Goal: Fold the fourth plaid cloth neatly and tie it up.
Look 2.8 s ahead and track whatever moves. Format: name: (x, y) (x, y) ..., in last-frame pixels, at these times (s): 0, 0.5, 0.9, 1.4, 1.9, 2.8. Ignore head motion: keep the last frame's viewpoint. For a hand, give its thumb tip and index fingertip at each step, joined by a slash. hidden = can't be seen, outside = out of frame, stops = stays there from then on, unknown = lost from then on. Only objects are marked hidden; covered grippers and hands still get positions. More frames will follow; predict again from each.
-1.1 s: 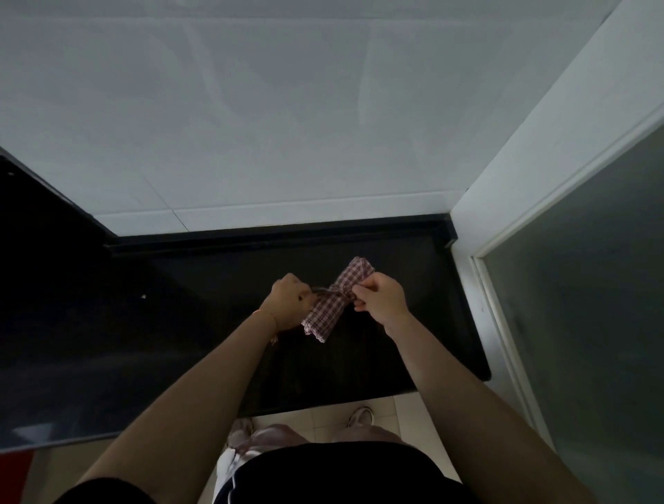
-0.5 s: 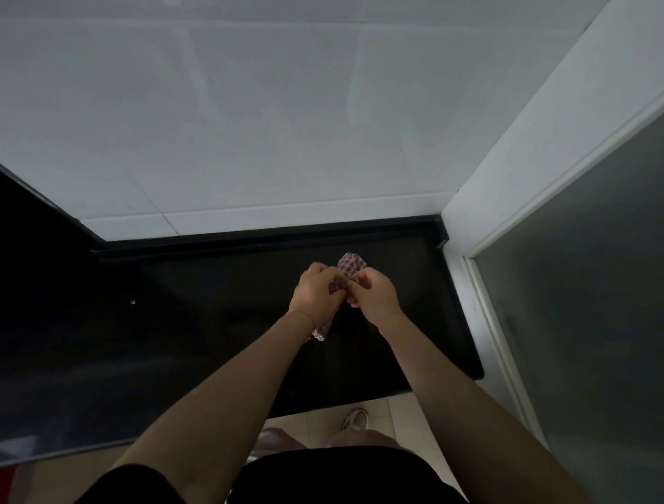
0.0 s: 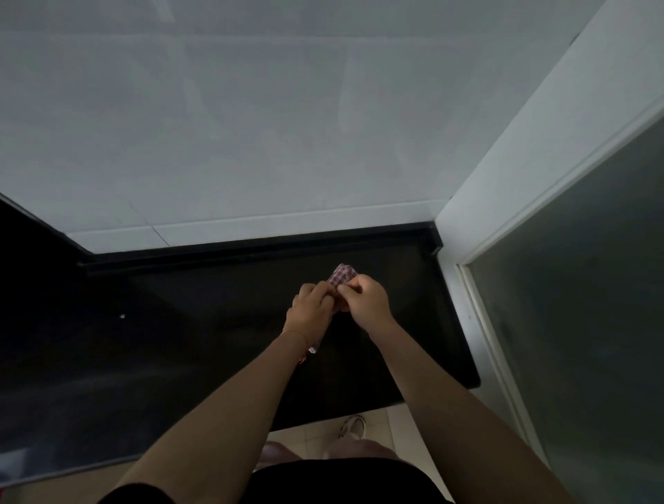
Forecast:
rolled red and white plaid cloth: (332, 299) (331, 306) (334, 290) outside outside outside
left hand: (330, 294)/(338, 296) (329, 296)/(335, 296) (348, 277)/(341, 260) outside unknown
right hand: (342, 285)/(342, 289) (341, 287)/(341, 291) (340, 243)/(345, 253) outside unknown

